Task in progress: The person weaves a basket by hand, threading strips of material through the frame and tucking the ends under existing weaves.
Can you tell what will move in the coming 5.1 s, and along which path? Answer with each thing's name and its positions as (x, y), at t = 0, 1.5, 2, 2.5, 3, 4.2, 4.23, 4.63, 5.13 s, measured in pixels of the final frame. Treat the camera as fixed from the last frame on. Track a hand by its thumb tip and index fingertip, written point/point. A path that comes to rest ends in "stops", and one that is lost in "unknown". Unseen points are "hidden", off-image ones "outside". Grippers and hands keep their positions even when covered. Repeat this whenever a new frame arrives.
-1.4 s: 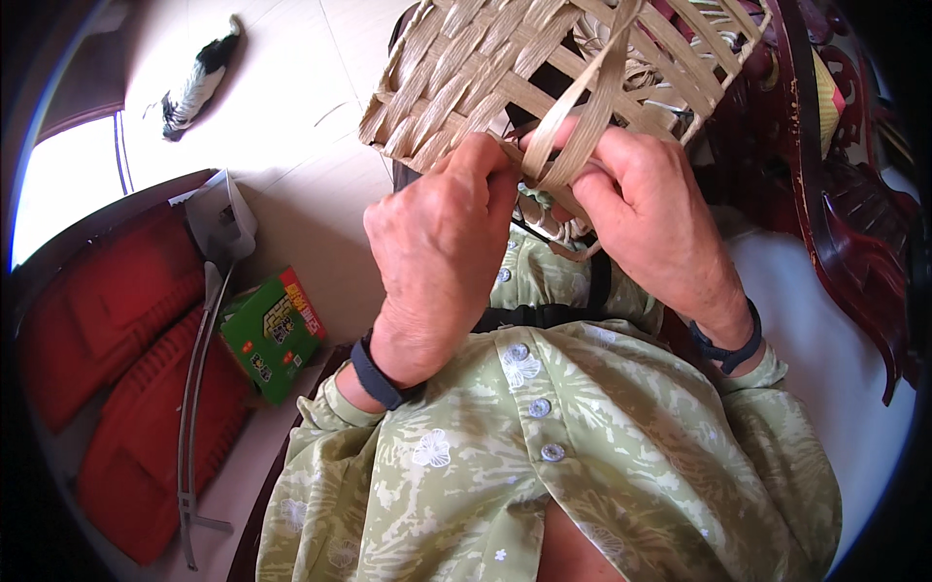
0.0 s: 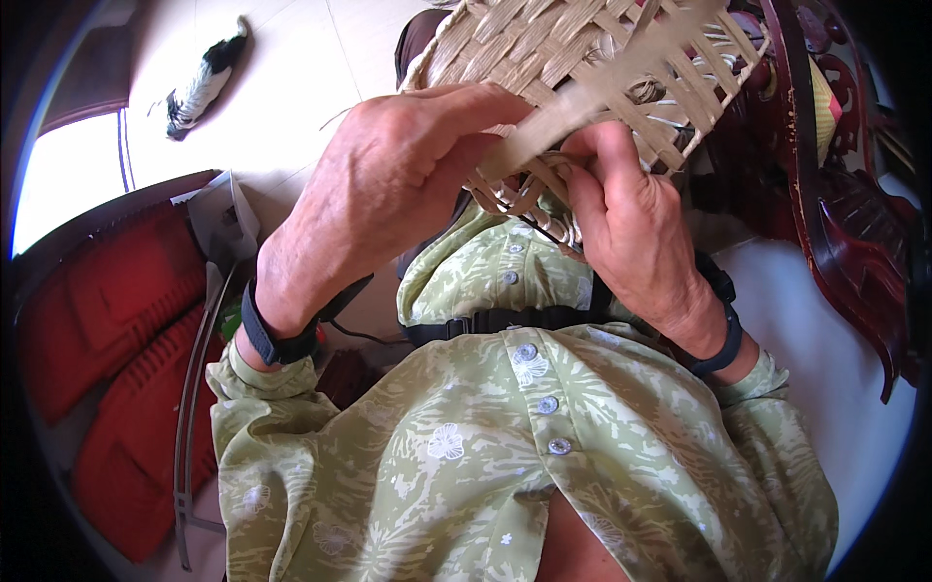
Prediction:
woven straw basket: (590, 80) (595, 58) (594, 61) (599, 67) (600, 42) (631, 41) (630, 41) (643, 54) (629, 60)
flat tan weaving strip: (582, 99) (402, 75) (629, 115) (678, 119) (637, 33) outside (574, 0) outside (542, 33)
left hand: (476, 143)/(509, 116) (513, 118)/(542, 120) (522, 106)/(546, 109) (558, 112)/(554, 115) (558, 96)/(541, 106) (597, 92)/(591, 80) (596, 85)/(592, 75) (575, 21)/(568, 56) outside/(615, 10)
right hand: (572, 168)/(582, 148) (587, 175)/(601, 147) (666, 70)/(647, 94) (681, 67)/(653, 57) (668, 49)/(633, 56) (607, 95)/(595, 86) (607, 98)/(595, 86) (612, 95)/(591, 82) (592, 99)/(584, 98)

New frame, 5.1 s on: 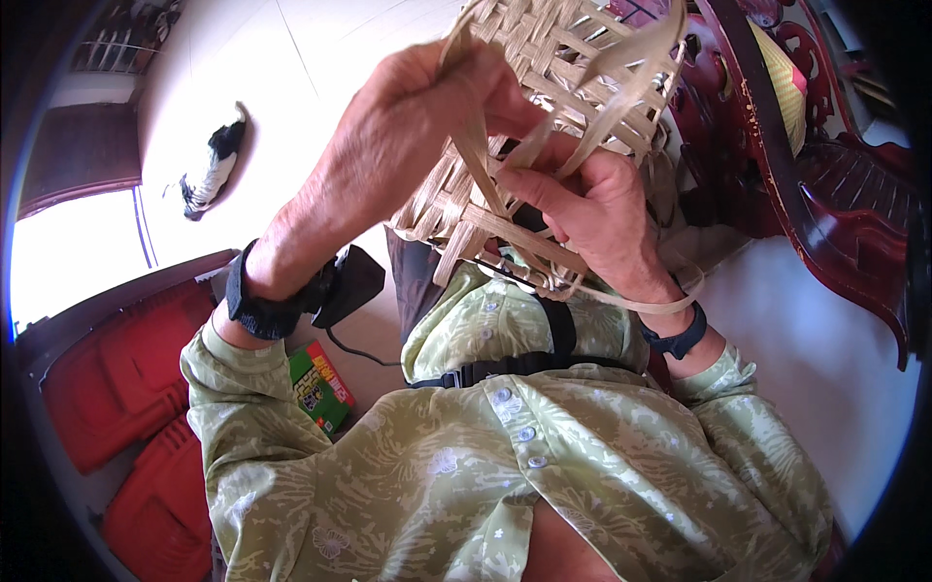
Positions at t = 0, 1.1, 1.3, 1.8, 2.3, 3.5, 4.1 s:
woven straw basket: (542, 128) (515, 131) (515, 134) (501, 141) (492, 137) (467, 151) (475, 146)
flat tan weaving strip: (466, 124) (437, 102) (477, 96) (461, 117) (442, 121) (505, 98) (500, 126)
left hand: (491, 49)/(508, 92) (468, 178)/(451, 193) (492, 166)/(481, 191) outside (394, 243)/(401, 235) (440, 236)/(476, 228) (434, 238)/(470, 236)
right hand: (512, 176)/(512, 174) (522, 169)/(527, 177) (523, 170)/(524, 176) (518, 171)/(518, 171) (520, 163)/(525, 176) (476, 129)/(478, 128) (501, 163)/(521, 178)

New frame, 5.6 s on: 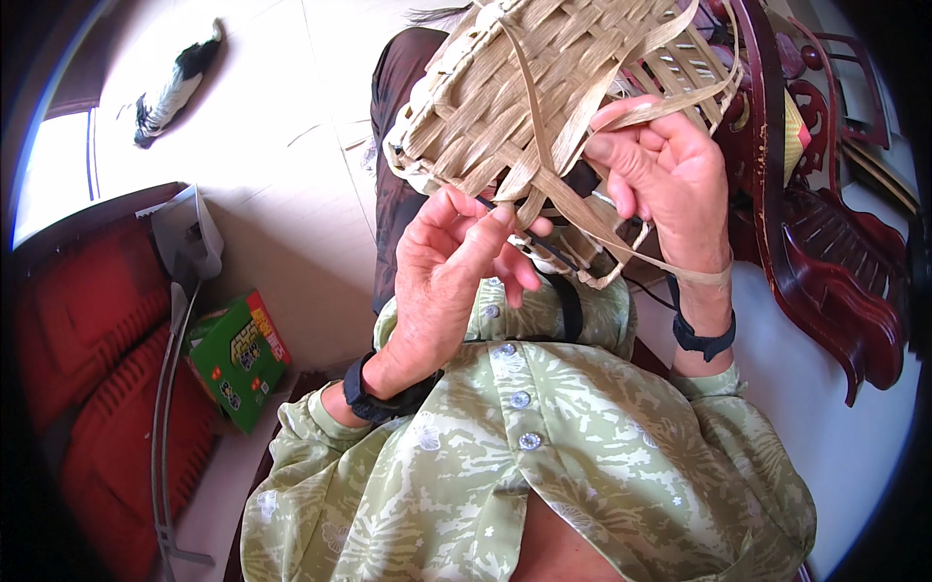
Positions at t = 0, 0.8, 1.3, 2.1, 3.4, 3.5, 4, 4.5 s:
woven straw basket: (556, 113) (562, 116) (555, 114) (550, 111) (533, 103) (537, 103) (542, 113) (555, 117)
flat tan weaving strip: (590, 102) (611, 156) (670, 84) (650, 67) (625, 77) (626, 79) (632, 49) (633, 81)
left hand: (495, 205)/(501, 216) (494, 210)/(490, 222) (488, 203)/(490, 221) (495, 210)/(493, 222) (486, 224)/(485, 219) (486, 224)/(485, 218) (488, 211)/(488, 223) (488, 204)/(474, 224)
right hand: (600, 135)/(596, 126) (639, 164)/(624, 128) (607, 190)/(603, 171) (586, 183)/(579, 152) (512, 192)/(504, 188) (509, 194)/(506, 189) (578, 149)/(572, 140) (608, 193)/(600, 174)

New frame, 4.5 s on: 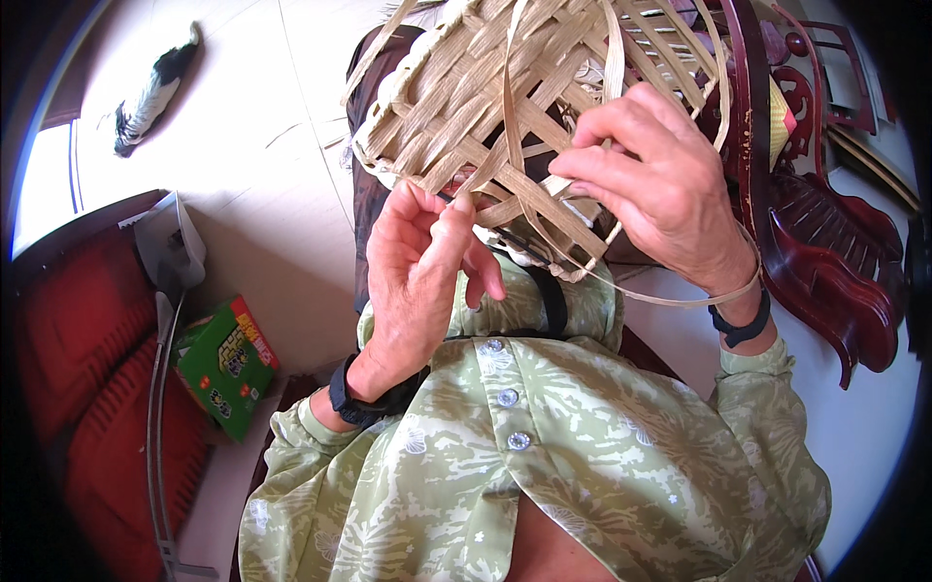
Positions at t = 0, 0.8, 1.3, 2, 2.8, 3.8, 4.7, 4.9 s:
woven straw basket: (532, 105) (529, 100) (524, 108) (535, 114) (512, 111) (518, 105) (513, 90) (513, 90)
flat tan weaving strip: (613, 65) (646, 53) (610, 97) (597, 139) (523, 86) (430, 151) (456, 34) (452, 36)
left hand: (464, 198)/(451, 219) (458, 204)/(451, 220) (458, 203)/(450, 223) (449, 206)/(444, 220) (448, 208)/(448, 219) (463, 203)/(463, 224) (455, 201)/(449, 215) (455, 201)/(453, 213)
right hand: (589, 182)/(580, 162) (551, 122)/(499, 103) (631, 102)/(613, 74) (600, 202)/(612, 195) (588, 81)/(586, 48) (553, 131)/(557, 116) (505, 199)/(503, 184) (491, 187)/(495, 172)

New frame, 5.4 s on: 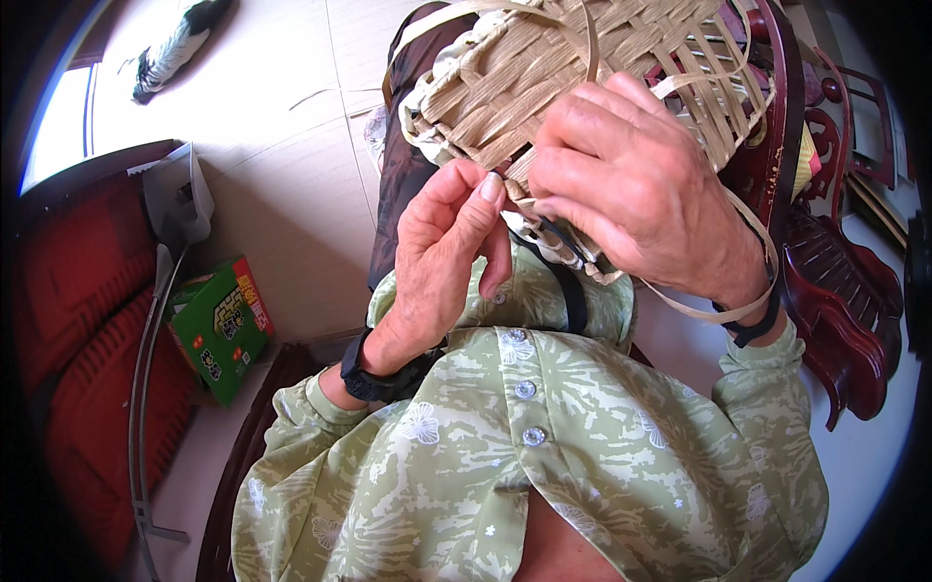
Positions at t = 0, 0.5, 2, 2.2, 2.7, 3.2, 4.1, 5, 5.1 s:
woven straw basket: (580, 87) (576, 91) (601, 102) (602, 101) (596, 112) (592, 107) (577, 110) stops
flat tan weaving strip: (532, 17) (549, 21) (571, 75) (572, 66) (675, 87) (565, 31) (612, 85) (625, 44) (631, 46)
left hand: (486, 180)/(504, 202) (496, 180)/(515, 199) (500, 184)/(510, 204) (503, 185)/(503, 203) (500, 194)/(495, 212) stops
right hand: (553, 196)/(563, 182) (548, 174)/(555, 160) (608, 152)/(611, 116) (573, 122)/(604, 104) unknown

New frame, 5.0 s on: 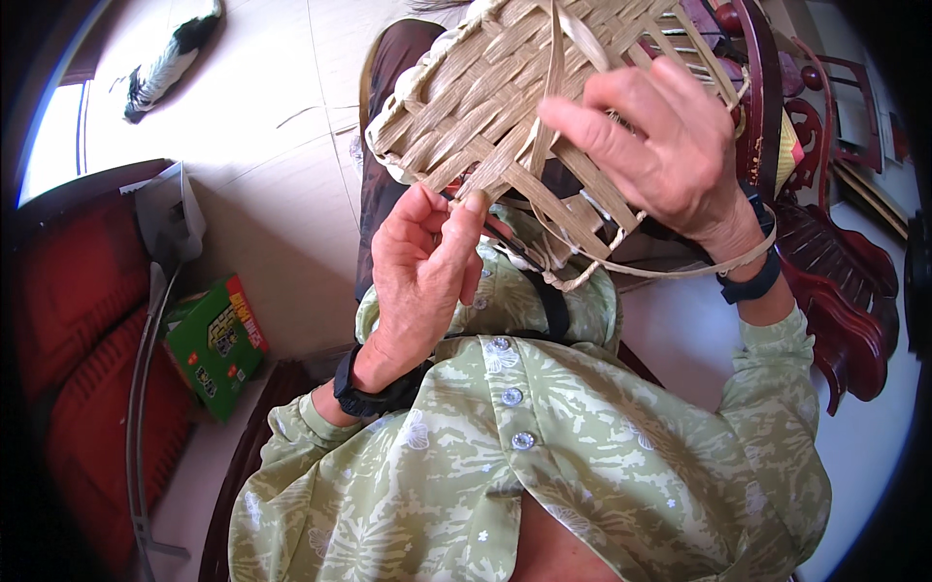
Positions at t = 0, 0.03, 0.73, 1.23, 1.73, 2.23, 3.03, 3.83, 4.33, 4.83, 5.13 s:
flat tan weaving strip: (587, 44) (593, 45) (607, 37) (580, 180) (560, 165) (573, 152) (572, 157) (560, 147) (561, 128) stops
left hand: (472, 198)/(475, 206) (473, 198)/(475, 206) (475, 199)/(476, 208) (477, 197)/(482, 204) (475, 199)/(480, 216) (473, 199)/(481, 206) (472, 200)/(476, 216) (475, 199)/(477, 214) (474, 193)/(483, 202) (417, 182)/(479, 194) (489, 193)/(501, 209)
right hand: (601, 151)/(585, 122) (603, 158)/(584, 127) (596, 135)/(569, 102) (600, 167)/(599, 159) (578, 158)/(595, 148) (582, 164)/(595, 131) (588, 167)/(573, 163) (569, 127)/(588, 108) (581, 111)/(604, 100) stops

